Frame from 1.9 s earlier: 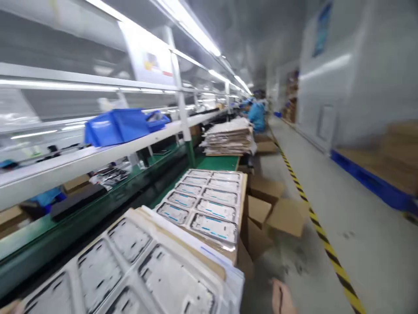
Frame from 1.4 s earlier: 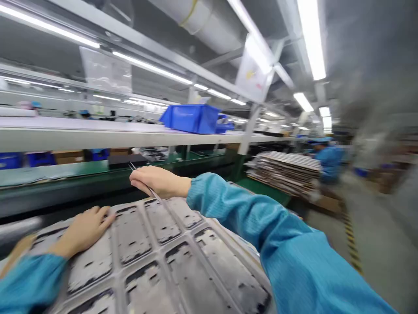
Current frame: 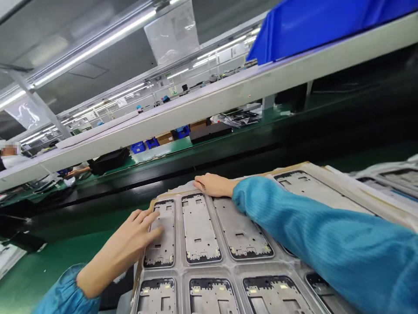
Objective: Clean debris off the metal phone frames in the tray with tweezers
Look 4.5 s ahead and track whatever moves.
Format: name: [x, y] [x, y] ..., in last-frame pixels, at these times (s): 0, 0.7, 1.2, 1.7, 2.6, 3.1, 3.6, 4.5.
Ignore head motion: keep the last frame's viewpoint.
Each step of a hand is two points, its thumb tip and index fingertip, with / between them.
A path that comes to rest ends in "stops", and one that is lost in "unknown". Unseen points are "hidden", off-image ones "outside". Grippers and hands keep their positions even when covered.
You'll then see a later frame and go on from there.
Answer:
metal tweezers: hidden hidden hidden [210, 185] [206, 186] [199, 179] [130, 223] [140, 227]
metal phone frame: [161, 234] [146, 207] [168, 228] stops
left hand: [144, 235]/[163, 233] [131, 214]/[142, 212] [94, 248]/[102, 246] [122, 252]/[120, 251] [136, 242]/[132, 239] [111, 217]/[115, 220] [95, 233]/[106, 228] [109, 229]/[117, 222]
right hand: [193, 189]/[199, 188] [194, 189]/[198, 186] [197, 185]/[202, 192] [200, 186]/[202, 191] [197, 185]/[202, 190] [175, 173]/[175, 174] [124, 231]/[114, 229] [119, 240]/[124, 238]

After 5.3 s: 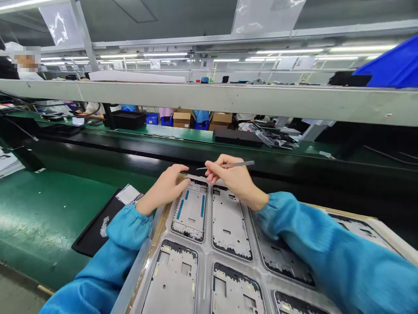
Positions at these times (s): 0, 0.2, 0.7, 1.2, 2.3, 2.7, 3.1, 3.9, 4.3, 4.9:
metal tweezers: [229, 166] [223, 174] [216, 177] [216, 177] [214, 175] [213, 175] [212, 173] [218, 175] stops
left hand: [187, 182]/[190, 173] [191, 188]/[193, 181] [190, 189]/[192, 180] [190, 190]/[193, 182] [190, 195]/[198, 181] [190, 197]/[199, 182] [190, 196]/[197, 181] [195, 186]/[195, 186] stops
right hand: [202, 162]/[213, 172] [196, 174]/[207, 181] [193, 177]/[204, 183] [193, 177]/[204, 183] [192, 175]/[204, 182] [191, 175]/[204, 181] [190, 174]/[204, 179] [194, 175]/[206, 180] stops

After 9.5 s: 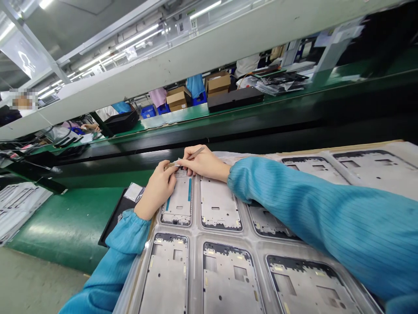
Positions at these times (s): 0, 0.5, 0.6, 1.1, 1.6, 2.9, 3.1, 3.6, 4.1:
metal tweezers: [191, 157] [191, 157] [190, 157] [193, 153] [200, 150] [198, 151] [199, 150] [201, 147] [223, 166]
left hand: [172, 173]/[179, 168] [172, 174]/[180, 169] [172, 174]/[180, 169] [171, 174]/[179, 169] [161, 176]/[168, 166] [133, 186]/[130, 185] [138, 162]/[138, 166] [185, 167]/[181, 165] [189, 167]/[185, 164]
right hand: [171, 163]/[185, 166] [176, 163]/[186, 167] [176, 164]/[185, 167] [180, 155]/[189, 161] [181, 152]/[190, 158] [180, 154]/[188, 158] [179, 151]/[190, 155] [183, 149]/[191, 150] [199, 170]/[205, 175]

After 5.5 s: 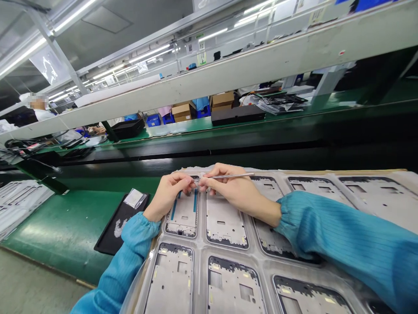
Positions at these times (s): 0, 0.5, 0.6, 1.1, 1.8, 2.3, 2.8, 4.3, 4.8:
metal tweezers: [227, 176] [250, 148] [249, 151] [250, 150] [253, 151] [244, 166] stops
metal phone frame: [225, 215] [229, 209] [227, 210] [227, 209] [240, 208] stops
left hand: [193, 176]/[195, 182] [221, 217]/[262, 228] [217, 215]/[259, 222] [212, 199]/[230, 210] [209, 183]/[214, 175] [214, 190]/[215, 176] [215, 190]/[219, 178] [210, 188]/[218, 177] [210, 188]/[217, 178]
right hand: [199, 177]/[208, 182] [226, 149]/[237, 154] [225, 151]/[235, 155] [227, 150]/[236, 155] [227, 154]/[238, 159] [220, 175]/[235, 175] stops

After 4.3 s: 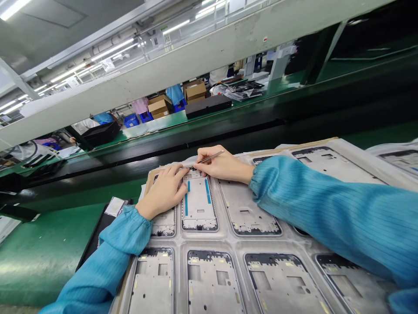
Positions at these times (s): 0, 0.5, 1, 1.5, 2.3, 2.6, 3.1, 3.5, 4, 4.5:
metal tweezers: [208, 159] [209, 156] [209, 155] [209, 155] [208, 157] [206, 158] [207, 156] [207, 156] [220, 139] [216, 136]
right hand: [192, 167]/[202, 168] [191, 167]/[201, 167] [190, 168]/[201, 166] [192, 167]/[200, 166] [194, 167]/[202, 168] [193, 167]/[200, 167] [192, 167]/[201, 166] [192, 167]/[200, 167] [205, 143]/[213, 144] [200, 136]/[205, 141]

